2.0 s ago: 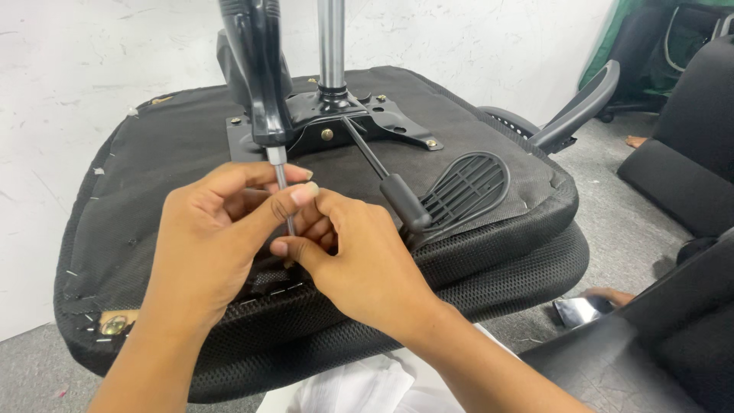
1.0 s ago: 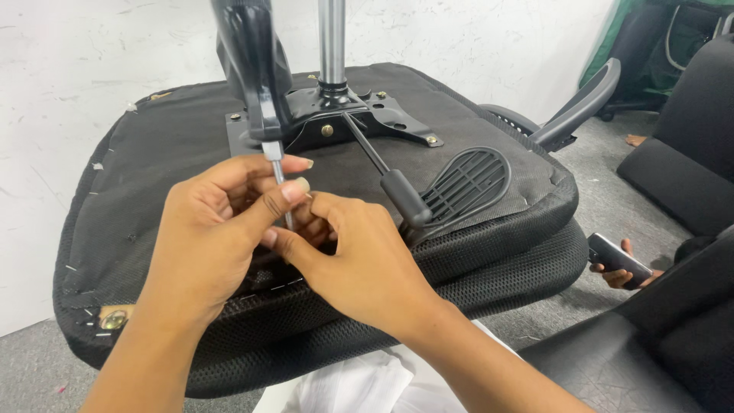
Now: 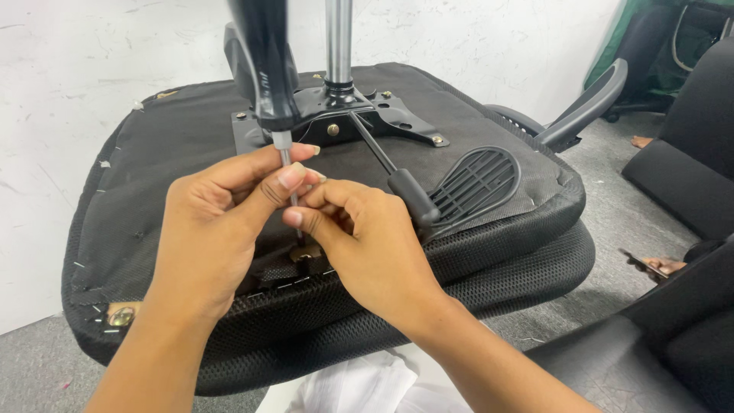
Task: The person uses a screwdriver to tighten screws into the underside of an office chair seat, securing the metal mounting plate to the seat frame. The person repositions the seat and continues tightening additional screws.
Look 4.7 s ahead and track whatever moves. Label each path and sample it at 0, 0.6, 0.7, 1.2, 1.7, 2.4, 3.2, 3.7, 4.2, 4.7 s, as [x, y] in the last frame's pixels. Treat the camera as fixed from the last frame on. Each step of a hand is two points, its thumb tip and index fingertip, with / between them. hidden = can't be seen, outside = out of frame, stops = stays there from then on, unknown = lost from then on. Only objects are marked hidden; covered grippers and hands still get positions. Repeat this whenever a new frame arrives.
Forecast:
left hand: [294, 173]/[304, 151] [292, 176]/[303, 158] [293, 176]/[305, 160] [307, 180]/[310, 170] [304, 181]/[285, 177] [298, 180]/[283, 185] [293, 175]/[298, 187] [301, 183]/[287, 182] [298, 178]/[293, 181] [298, 177]/[316, 172]
right hand: [291, 214]/[304, 226] [291, 221]/[309, 230] [291, 223]/[315, 231] [293, 230]/[304, 219] [296, 238]/[304, 232] [292, 238]/[299, 235] [282, 236]/[307, 241] [280, 235]/[290, 224] [293, 237]/[303, 237] [291, 238]/[314, 237]

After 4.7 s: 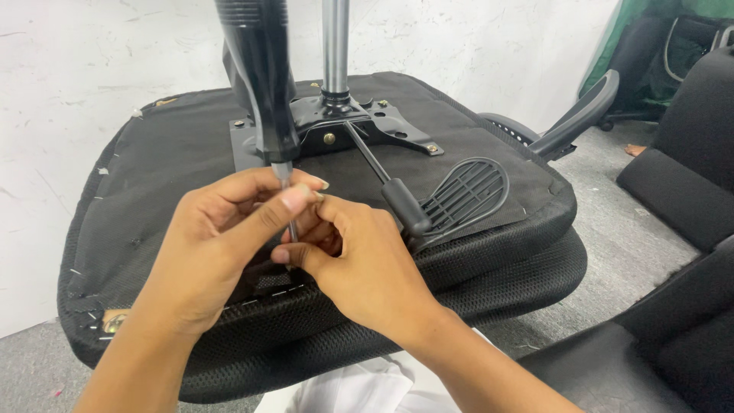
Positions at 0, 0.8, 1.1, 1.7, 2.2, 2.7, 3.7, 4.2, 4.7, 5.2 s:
black-handled screwdriver: [275, 126] [275, 123] [274, 126] [257, 125] [260, 122] [265, 121] [248, 125] [267, 126] [254, 125] [267, 126]
left hand: [290, 192]/[308, 187] [289, 188]/[301, 191] [297, 193]/[297, 178] [283, 185]/[276, 198] [280, 186]/[297, 196] [300, 194]/[297, 187] [274, 181]/[307, 186] [286, 190]/[286, 194] [276, 184]/[299, 190] [291, 189]/[287, 198]
right hand: [282, 253]/[305, 251] [289, 240]/[309, 245] [280, 245]/[301, 246] [291, 239]/[290, 241] [284, 240]/[294, 242] [281, 240]/[283, 226] [286, 242]/[292, 239] [272, 246]/[292, 243] [273, 249]/[302, 250] [267, 252]/[304, 254]

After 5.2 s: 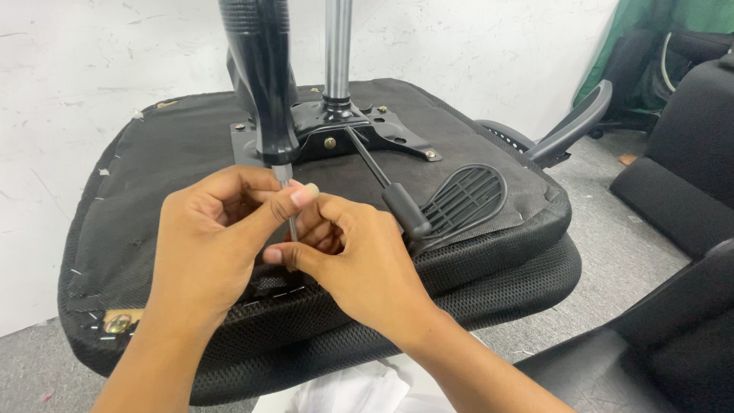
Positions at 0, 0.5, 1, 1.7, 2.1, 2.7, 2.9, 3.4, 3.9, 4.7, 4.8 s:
black-handled screwdriver: [275, 127] [258, 125] [254, 126] [283, 123] [271, 121] [272, 125] [271, 125] [261, 123] [278, 125] [264, 122] [265, 120]
left hand: [297, 189]/[292, 198] [287, 179]/[304, 174] [283, 182]/[298, 182] [293, 181]/[320, 175] [298, 190]/[300, 182] [289, 183]/[313, 190] [298, 182]/[312, 178] [287, 180]/[292, 190] [293, 185]/[312, 184] [285, 180]/[305, 172] [290, 183]/[293, 172]
right hand: [271, 250]/[307, 253] [282, 238]/[289, 237] [289, 241]/[293, 243] [297, 239]/[300, 231] [287, 242]/[294, 235] [284, 246]/[294, 242] [287, 240]/[289, 229] [282, 244]/[278, 236] [286, 243]/[303, 236] [284, 249]/[289, 242] [279, 251]/[297, 245]

